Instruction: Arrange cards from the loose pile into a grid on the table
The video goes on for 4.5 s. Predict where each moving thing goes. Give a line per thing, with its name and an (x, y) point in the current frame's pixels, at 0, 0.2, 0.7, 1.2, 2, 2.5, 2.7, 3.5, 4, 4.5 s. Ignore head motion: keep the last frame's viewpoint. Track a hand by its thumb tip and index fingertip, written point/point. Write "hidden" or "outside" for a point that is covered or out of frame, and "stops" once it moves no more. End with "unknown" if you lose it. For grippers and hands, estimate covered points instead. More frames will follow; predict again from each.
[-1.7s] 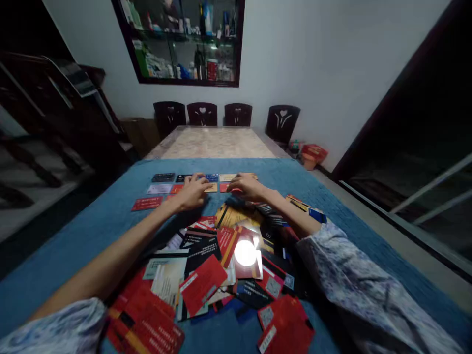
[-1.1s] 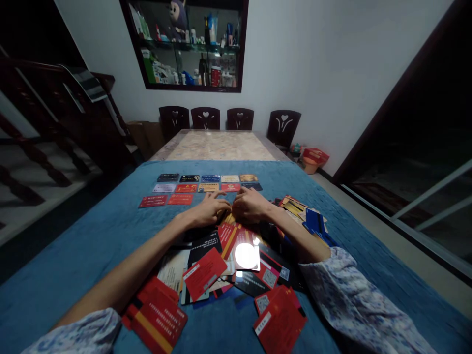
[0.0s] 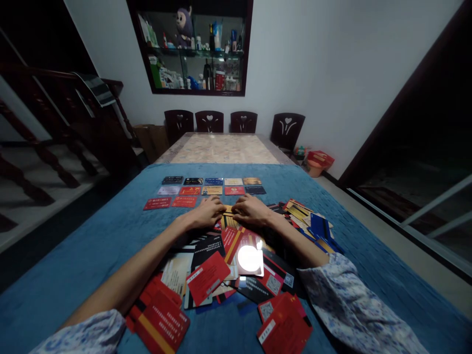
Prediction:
gold card: (229, 209) (229, 210) (227, 205) (226, 202) (228, 203) (229, 203) (229, 201) (248, 184) (252, 179) (253, 178)
left hand: (222, 215)/(225, 216) (220, 214)/(226, 212) (214, 207)/(223, 209) (215, 202)/(224, 201) (219, 212)/(224, 202) (220, 213)/(226, 201) (221, 210)/(226, 198) (239, 195)/(241, 190) (246, 184)/(244, 182) (247, 183)/(246, 182)
right hand: (233, 217)/(233, 213) (235, 212)/(234, 212) (236, 203)/(235, 206) (238, 200)/(232, 196) (242, 209)/(234, 199) (240, 209)/(234, 197) (239, 209)/(235, 195) (255, 195)/(252, 187) (263, 184)/(259, 181) (261, 182)/(259, 181)

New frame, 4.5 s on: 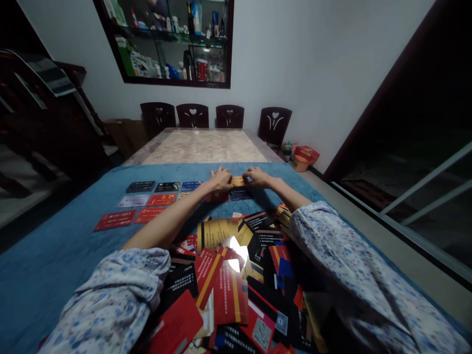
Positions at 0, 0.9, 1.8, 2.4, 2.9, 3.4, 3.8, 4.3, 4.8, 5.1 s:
black card with white text: (258, 221) (258, 221) (258, 221) (258, 221) (262, 219) (261, 221) (261, 218) (252, 211) stops
left hand: (231, 187)/(230, 186) (230, 188)/(231, 187) (231, 187)/(239, 182) (241, 205)/(246, 202) (262, 228)/(255, 224) (260, 230)/(252, 230) (253, 221)/(251, 225) (242, 209)/(246, 212) (239, 208)/(246, 207) (238, 210)/(246, 206)
right hand: (247, 185)/(245, 183) (246, 184)/(242, 185) (254, 186)/(245, 181) (263, 200)/(255, 200) (271, 219)/(257, 212) unknown

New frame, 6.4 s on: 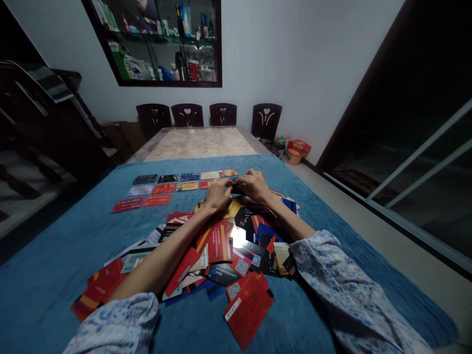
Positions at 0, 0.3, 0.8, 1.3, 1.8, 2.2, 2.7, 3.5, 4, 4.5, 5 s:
black card with white text: (237, 186) (236, 187) (237, 186) (238, 185) (235, 186) (230, 189) (217, 194) (180, 193) (159, 186) (146, 184) (144, 181)
left hand: (230, 188)/(235, 186) (227, 188)/(231, 188) (225, 188)/(231, 182) (227, 191)/(232, 182) (227, 194)/(231, 182) (220, 197)/(225, 185) (205, 202)/(212, 190) (168, 202)/(178, 190) (147, 198)/(158, 187) (135, 192)/(145, 184) (135, 187)/(144, 183)
right hand: (237, 184)/(234, 184) (244, 185)/(239, 182) (246, 192)/(240, 180) (246, 193)/(240, 179) (242, 192)/(239, 179) (238, 195)/(235, 183) (225, 201)/(222, 189) (189, 200)/(190, 190) (167, 196)/(170, 185) (153, 190)/(157, 181) (151, 186)/(155, 179)

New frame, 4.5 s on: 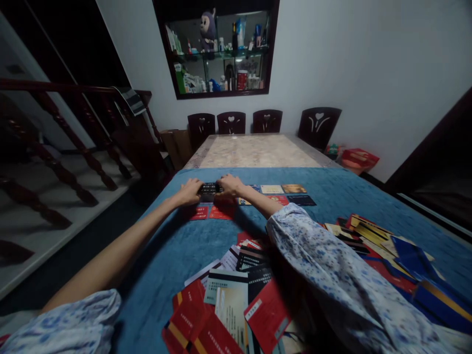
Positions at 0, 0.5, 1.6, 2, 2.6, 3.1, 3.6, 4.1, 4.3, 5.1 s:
gold card: (280, 227) (280, 227) (280, 227) (280, 227) (280, 227) (280, 227) (280, 227) (269, 225) (266, 222) (258, 220)
left hand: (198, 197)/(205, 189) (195, 191)/(202, 186) (197, 191)/(203, 189) (196, 190)/(204, 183) (195, 193)/(202, 180) (213, 198)/(219, 194) (241, 213)/(251, 209) (262, 236)/(284, 236) (256, 234)/(279, 229) (251, 231)/(267, 223)
right hand: (215, 197)/(217, 188) (211, 192)/(213, 184) (214, 192)/(212, 187) (214, 192)/(212, 188) (221, 190)/(216, 186) (242, 195)/(238, 197) (274, 210)/(271, 213) (288, 221)/(283, 223) (286, 224)/(281, 225) (273, 244)/(276, 231)

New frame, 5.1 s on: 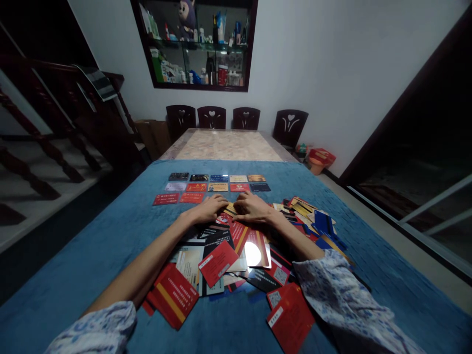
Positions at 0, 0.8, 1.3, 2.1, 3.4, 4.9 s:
gold card: (231, 209) (230, 203) (226, 201) (229, 201) (239, 195) (256, 175)
left hand: (216, 213)/(230, 207) (218, 204)/(223, 207) (218, 203)/(226, 197) (222, 208)/(227, 196) (231, 202)/(234, 193) (249, 180)/(248, 179)
right hand: (231, 221)/(236, 212) (238, 201)/(235, 202) (241, 204)/(233, 195) (238, 207)/(233, 196) (246, 203)/(246, 196) (264, 180)/(263, 177)

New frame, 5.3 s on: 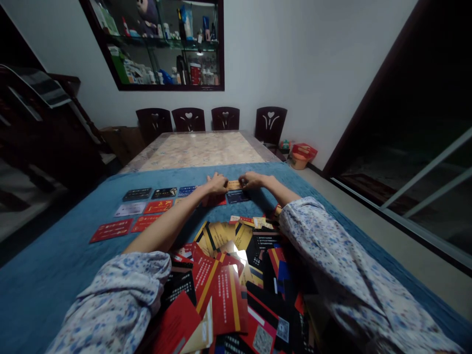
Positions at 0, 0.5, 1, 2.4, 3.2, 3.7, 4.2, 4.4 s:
dark card with stripe: (265, 240) (265, 240) (265, 240) (265, 231) (252, 222) (250, 218) (245, 214) (246, 211)
left hand: (225, 191)/(225, 191) (225, 191)/(227, 190) (229, 187)/(231, 184) (251, 246)/(275, 241) (246, 231)/(246, 230) (245, 222)/(247, 223) (234, 218)/(248, 215) (234, 216)/(246, 212)
right hand: (243, 189)/(241, 187) (244, 188)/(238, 185) (246, 188)/(241, 183) (283, 234)/(277, 237) (264, 234)/(257, 226) (261, 226)/(253, 222) (259, 219)/(255, 219) (257, 214)/(255, 216)

